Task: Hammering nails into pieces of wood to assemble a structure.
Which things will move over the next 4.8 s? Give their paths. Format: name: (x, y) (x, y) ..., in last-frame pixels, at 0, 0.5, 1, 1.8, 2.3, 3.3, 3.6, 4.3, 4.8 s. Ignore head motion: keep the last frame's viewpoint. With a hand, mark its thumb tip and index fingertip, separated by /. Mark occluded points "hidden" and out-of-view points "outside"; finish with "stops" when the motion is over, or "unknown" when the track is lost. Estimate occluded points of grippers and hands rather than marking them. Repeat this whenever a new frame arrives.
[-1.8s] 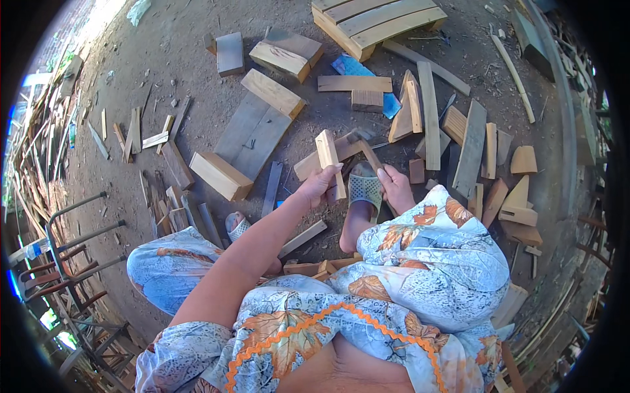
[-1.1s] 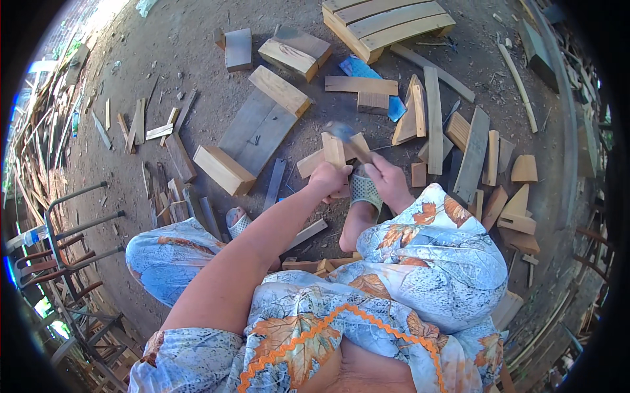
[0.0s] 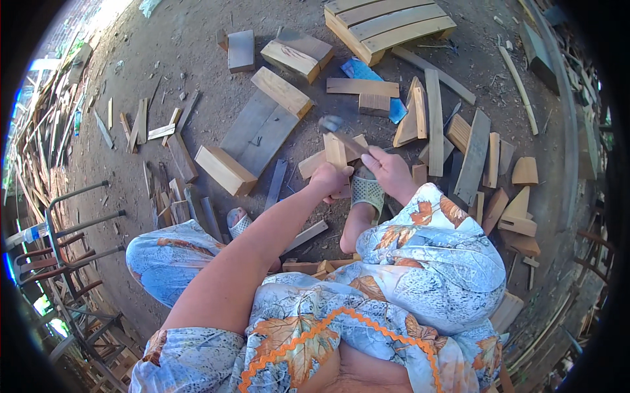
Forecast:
claw hammer with wooden handle: (352, 144) (354, 139) (356, 138) (363, 147) (397, 165) (385, 180) stops
light wooden block: (337, 160) (337, 159) (337, 158) (337, 159) (305, 162) (286, 224) (324, 196) (331, 173) (280, 63)
left hand: (351, 170)/(336, 183) (352, 170)/(338, 183) (352, 170)/(339, 181) (351, 168)/(337, 179) (298, 151)/(322, 167) (260, 226)/(332, 224) (345, 240)/(321, 184) (299, 136)/(305, 115) (251, 50)/(257, 54)
right hand: (366, 157)/(371, 161) (370, 156)/(373, 159) (372, 157)/(372, 158) (375, 161)/(378, 159) (402, 181)/(407, 175) (353, 179)/(341, 149) (352, 160)/(344, 143) (322, 121)/(325, 98) (304, 98)/(309, 72)

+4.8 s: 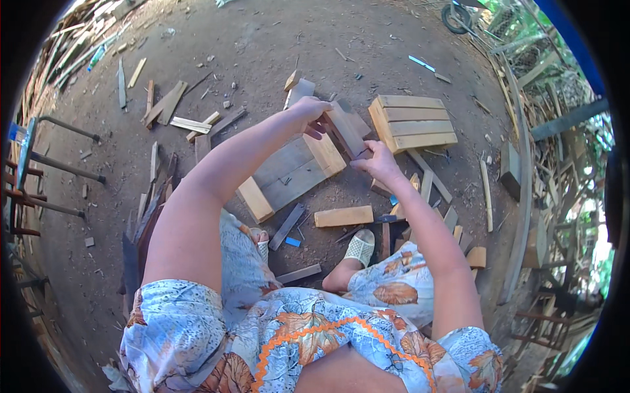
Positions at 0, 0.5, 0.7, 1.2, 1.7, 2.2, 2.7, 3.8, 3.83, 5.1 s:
claw hammer with wooden handle: (386, 237) (386, 237) (386, 237) (386, 237) hidden hidden hidden (392, 233) (395, 230) (359, 174)
light wooden block: (345, 131) (331, 147) (330, 146) (331, 146) (332, 148) (331, 146) (332, 149) stops
left hand: (329, 108)/(327, 113) (317, 131)/(319, 133) (319, 129)/(319, 131) (318, 130)/(318, 131) (319, 132)/(317, 132) (317, 131)/(320, 122) (325, 146)/(331, 126) (327, 156)/(332, 132) stops
right hand: (353, 166)/(360, 148) (334, 176)/(345, 161) (335, 175)/(345, 160) (336, 174)/(346, 159) (341, 184)/(357, 164) (337, 178)/(350, 163) (336, 178)/(348, 162) (387, 248)/(395, 250) (389, 245)/(397, 247) (366, 195)/(369, 189)

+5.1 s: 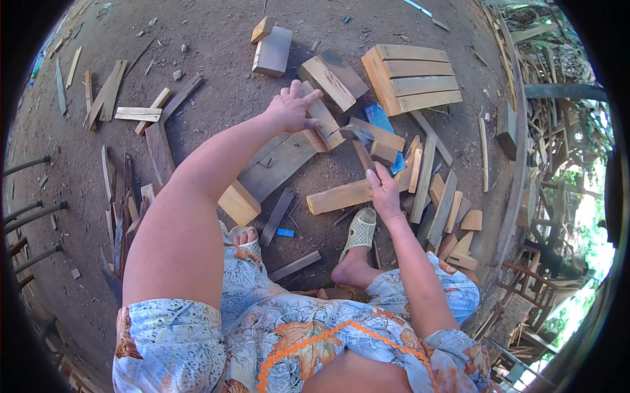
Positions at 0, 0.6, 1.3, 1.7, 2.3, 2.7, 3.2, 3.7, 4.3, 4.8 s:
claw hammer with wooden handle: (364, 157) (361, 164) (385, 152) (372, 155) (389, 175) (386, 179) (382, 184) (378, 189) stops
left hand: (318, 126)/(320, 93) (318, 128)/(320, 93) (319, 128)/(320, 93) (319, 128)/(320, 93) (320, 126)/(322, 92) (321, 101)/(316, 71) (260, 169)/(266, 164) (257, 175)/(262, 172) (276, 183)/(275, 176) (272, 218)/(271, 199)
right hand: (368, 174)/(370, 164) (370, 176)/(373, 166) (381, 176)/(381, 163) (376, 175)/(377, 163) (385, 184)/(394, 175) (351, 176)/(351, 163) (308, 158)/(309, 149) (292, 148)/(298, 134) (313, 166)/(312, 155) (390, 173)/(387, 162)

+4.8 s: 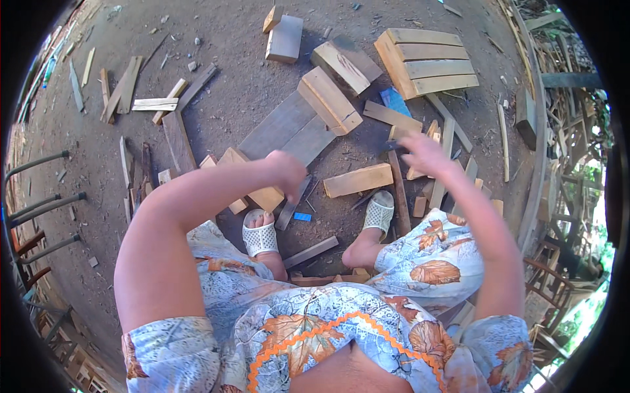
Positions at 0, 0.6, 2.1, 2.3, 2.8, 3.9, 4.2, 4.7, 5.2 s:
claw hammer with wooden handle: (398, 182) (398, 182) (345, 91) (341, 90) (339, 82) (324, 99) (342, 72) (344, 74) (374, 98)
light wooden block: (333, 99) (333, 99) (313, 103) (313, 104) (313, 103) (312, 105) stops
grey plank panel with end blocks: (287, 138) (275, 134) (255, 130) stops
left hand: (289, 201)/(288, 183) (238, 193)/(249, 186) (317, 104)/(292, 104) (317, 104)/(292, 105) (317, 105)/(293, 106) (319, 106)/(294, 107) (318, 105)/(293, 107) (318, 105)/(293, 106) (308, 90)/(280, 98)
right hand: (409, 155)/(404, 145) (440, 159)/(441, 148) (378, 117)/(370, 108) (372, 118)/(365, 110) (371, 109)/(364, 100) (358, 114)/(354, 110) (377, 107)/(366, 101) (374, 106)/(364, 104) (397, 134)/(385, 127)

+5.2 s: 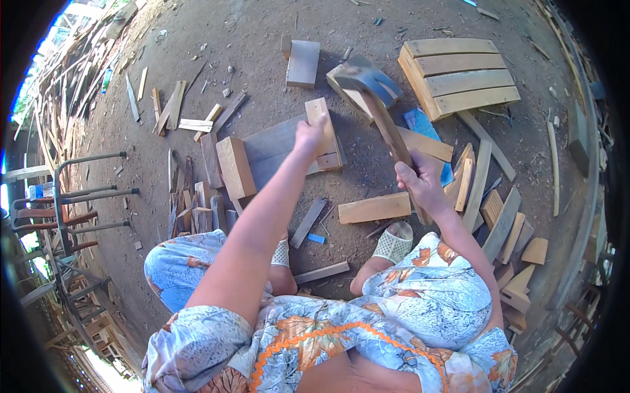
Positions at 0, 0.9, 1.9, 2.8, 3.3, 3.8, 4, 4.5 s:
claw hammer with wooden handle: (384, 123) (370, 167) (409, 175) (451, 185) (460, 185) (370, 178) (371, 186) (381, 183)
light wooden block: (323, 134) (330, 137) (329, 138) (328, 171) (313, 172) (316, 172) stops
grey plank panel with end blocks: (278, 152) (278, 153) (277, 155) (301, 139) (294, 136) stops
left hand: (327, 116)/(305, 123) (336, 105)/(324, 102) (338, 115)/(314, 103) (310, 197)/(308, 163) (294, 194)/(281, 176) (310, 191)/(292, 167) (322, 185)/(307, 161) (322, 188)/(309, 167)
right hand: (396, 164)/(390, 155) (388, 193)/(383, 175) (422, 198)/(423, 193) (442, 213)/(458, 202) (459, 219)/(468, 203) (389, 209)/(385, 197) (386, 212)/(384, 201) (395, 210)/(390, 197)

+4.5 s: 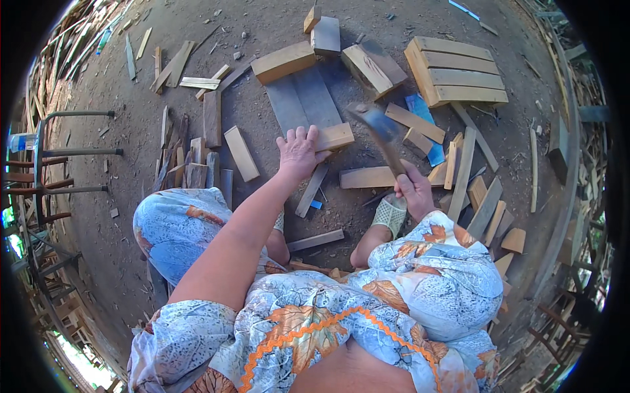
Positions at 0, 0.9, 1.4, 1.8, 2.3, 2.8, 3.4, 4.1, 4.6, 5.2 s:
claw hammer with wooden handle: (387, 149) (438, 123) (324, 159) (310, 164) (304, 155) (347, 142) (409, 166) (412, 184) stops
left hand: (325, 154)/(314, 132) (315, 153)/(303, 125) (308, 158)/(294, 135) (308, 158)/(296, 135) (309, 158)/(298, 135) (314, 157)/(304, 127) (336, 168)/(340, 137) (295, 153)/(286, 123) (287, 208)/(287, 177) (298, 200)/(300, 172)
right hand: (399, 174)/(393, 164) (446, 154)/(435, 154) (360, 171)/(358, 163) (347, 176)/(345, 165) (344, 175)/(343, 162) (373, 164)/(371, 162) (410, 182)/(420, 178) (340, 194)/(342, 190) (323, 203)/(324, 199) (321, 197)/(322, 197)

